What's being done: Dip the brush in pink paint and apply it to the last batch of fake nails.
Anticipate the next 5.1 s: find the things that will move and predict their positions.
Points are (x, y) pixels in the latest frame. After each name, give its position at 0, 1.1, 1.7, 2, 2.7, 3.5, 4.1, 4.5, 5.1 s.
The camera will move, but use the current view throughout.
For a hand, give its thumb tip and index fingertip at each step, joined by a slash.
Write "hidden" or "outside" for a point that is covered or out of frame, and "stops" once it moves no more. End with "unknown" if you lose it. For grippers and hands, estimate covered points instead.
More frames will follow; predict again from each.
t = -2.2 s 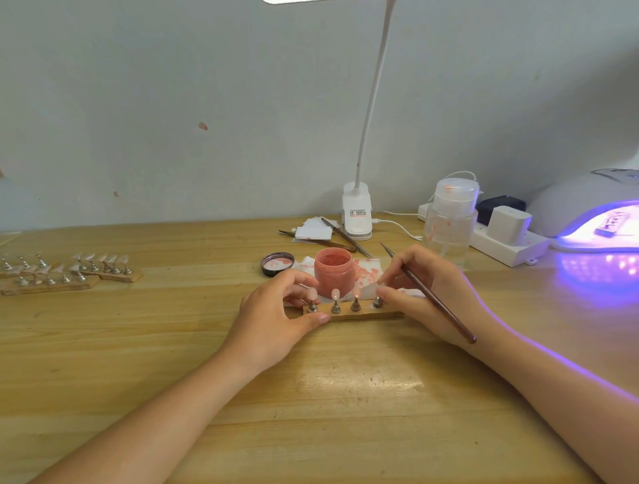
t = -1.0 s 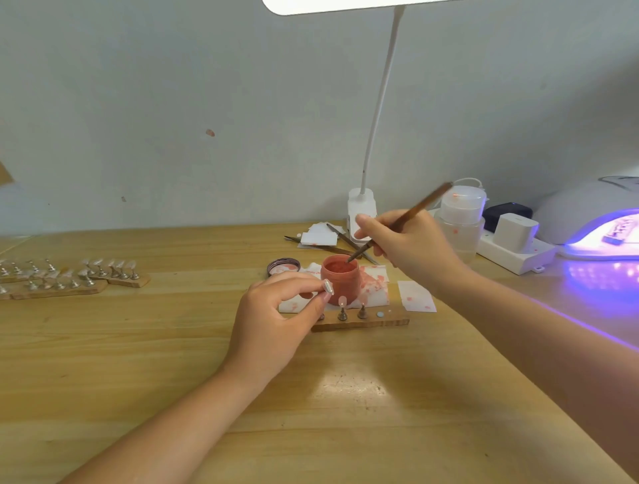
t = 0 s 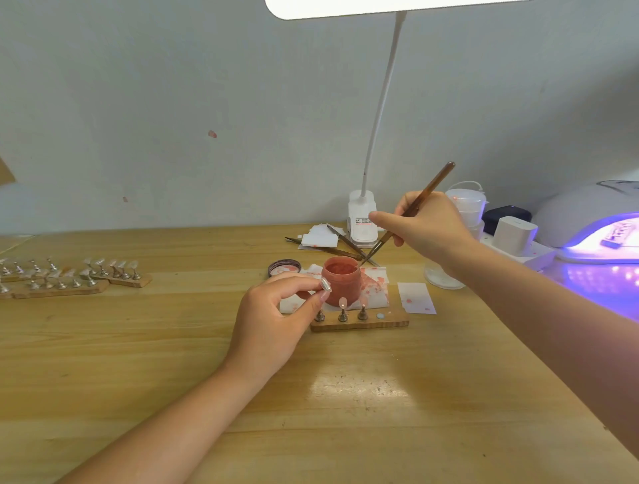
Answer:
brown-handled nail brush: (407, 214) (435, 321) (439, 319) (427, 320) (429, 324) (429, 327) (420, 337) (429, 335) (425, 330)
right hand: (368, 209)/(390, 225) (391, 274)/(354, 313) (389, 270)/(354, 308) (386, 272)/(350, 308) (380, 270)/(348, 306) (383, 275)/(352, 302) (376, 282)/(348, 311) (375, 282)/(349, 318) (380, 277)/(349, 311)

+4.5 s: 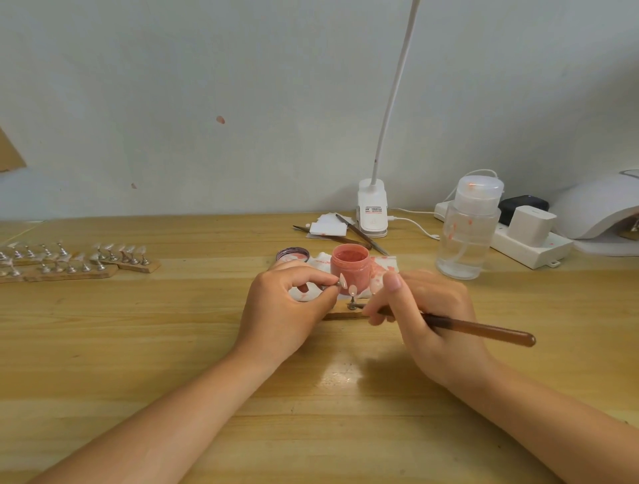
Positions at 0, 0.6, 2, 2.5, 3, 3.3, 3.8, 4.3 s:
brown-handled nail brush: (443, 322) (440, 317) (441, 310) (451, 312) (435, 313) (435, 313) (437, 311) (414, 306)
left hand: (333, 289)/(346, 281) (334, 287)/(345, 279) (337, 285)/(345, 277) (336, 281)/(347, 275) (338, 281)/(350, 274) (335, 284)/(345, 276) (346, 281)/(350, 267) (354, 294)/(364, 275)
right hand: (388, 267)/(359, 304) (393, 261)/(360, 297) (395, 256)/(359, 299) (411, 258)/(366, 294) (395, 263)/(355, 296) (395, 264)/(357, 299) (396, 262)/(361, 296) (341, 306)/(349, 267)

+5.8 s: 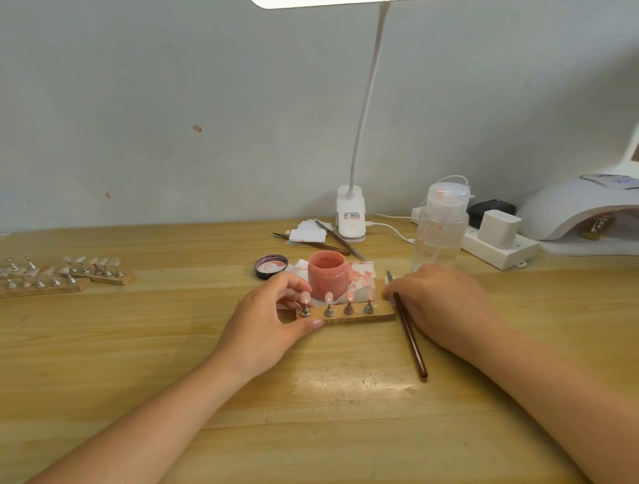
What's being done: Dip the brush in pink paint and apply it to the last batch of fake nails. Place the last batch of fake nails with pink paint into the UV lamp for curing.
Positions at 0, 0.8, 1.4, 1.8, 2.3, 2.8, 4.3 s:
brown-handled nail brush: (407, 326) (387, 308) stops
wooden holder strip with fake nails: (346, 313) (395, 305) outside outside (618, 241) (601, 235) (609, 225)
small metal stand with fake nail tip: (368, 305) (416, 298) outside outside (629, 253) hidden hidden
left hand: (324, 321)/(313, 295) (371, 317)/(348, 272) (624, 275)/(602, 230) (619, 235)/(590, 215) (589, 237)/(606, 223) (593, 254)/(579, 205) (578, 250)/(573, 209)
right hand: (388, 284)/(365, 277) (477, 279)/(520, 308) outside outside (636, 257)/outside (587, 234)/(617, 244) (637, 168)/(609, 162)

